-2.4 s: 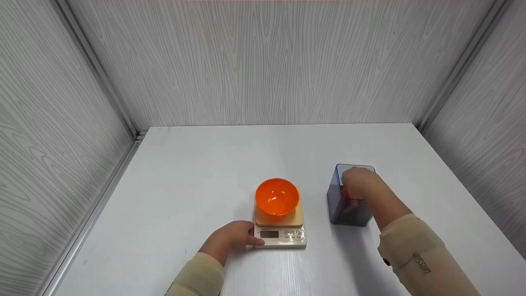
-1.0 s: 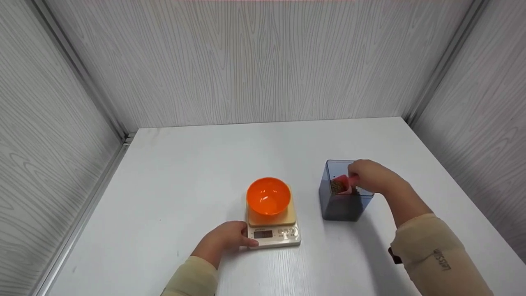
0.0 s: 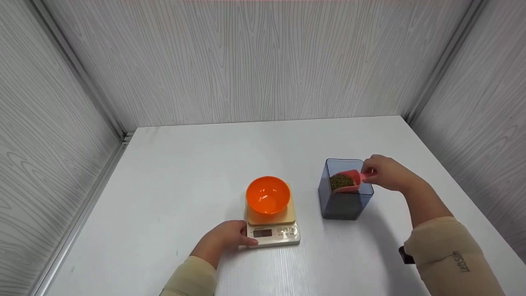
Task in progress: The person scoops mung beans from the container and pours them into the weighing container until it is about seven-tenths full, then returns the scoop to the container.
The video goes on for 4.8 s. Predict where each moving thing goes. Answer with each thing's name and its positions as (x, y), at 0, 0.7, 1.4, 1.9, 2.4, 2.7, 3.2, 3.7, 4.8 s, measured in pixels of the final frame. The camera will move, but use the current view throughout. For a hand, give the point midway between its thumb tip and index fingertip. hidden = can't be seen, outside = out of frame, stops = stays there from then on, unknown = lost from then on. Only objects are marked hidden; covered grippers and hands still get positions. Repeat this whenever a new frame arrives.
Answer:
red plastic scoop: (349, 180) (356, 177) (357, 174) (354, 172) (337, 165) (314, 170) (292, 184) (289, 188) (289, 188)
right hand: (359, 174) (369, 172) (367, 175) (364, 173) (348, 165) (326, 168) (303, 179) stops

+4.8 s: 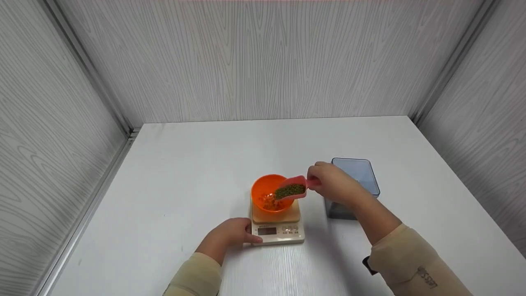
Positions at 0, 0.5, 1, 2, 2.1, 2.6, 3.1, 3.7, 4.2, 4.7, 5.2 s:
red plastic scoop: (294, 187) (295, 185) (296, 184) (295, 184) (295, 184) (296, 184) (320, 172) (359, 166) (356, 172) (348, 176) (352, 179)
right hand: (306, 181) (306, 179) (306, 179) (305, 177) (306, 177) (308, 179) (334, 169) (373, 163) (368, 166) (358, 171) unknown

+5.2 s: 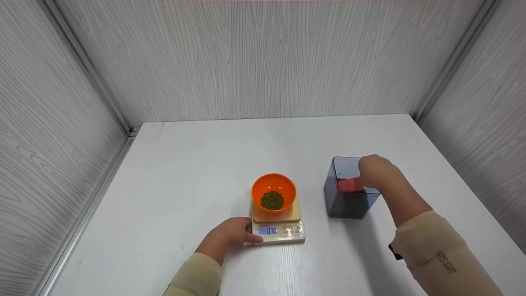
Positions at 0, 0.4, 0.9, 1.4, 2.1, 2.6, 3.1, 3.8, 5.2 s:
red plastic scoop: (353, 178) (358, 181) (353, 187) (348, 190) (348, 188) (349, 184) (355, 183) (363, 182) (364, 177)

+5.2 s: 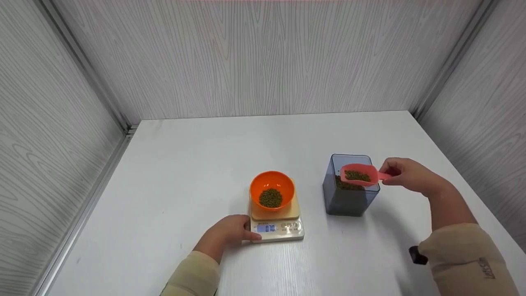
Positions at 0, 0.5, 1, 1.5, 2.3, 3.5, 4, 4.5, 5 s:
red plastic scoop: (363, 174) (343, 168) (311, 175) (306, 177) (306, 178) (301, 180) (315, 169) (352, 156) (351, 180)
right hand: (376, 175) (358, 165) (324, 170) (319, 173) (318, 173) (313, 174) (329, 164) (366, 153) (363, 172)

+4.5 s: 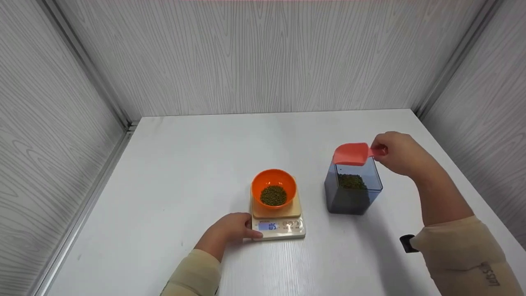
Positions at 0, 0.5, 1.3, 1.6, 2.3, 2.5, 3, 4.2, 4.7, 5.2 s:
red plastic scoop: (355, 154) (354, 178) (344, 186) (344, 186) (345, 184) (345, 184) (346, 182) (356, 177) (359, 175) (363, 172)
right hand: (370, 151) (365, 171) (344, 174) (343, 175) (348, 179) (347, 180) (349, 178) (366, 172) (371, 171) (375, 170)

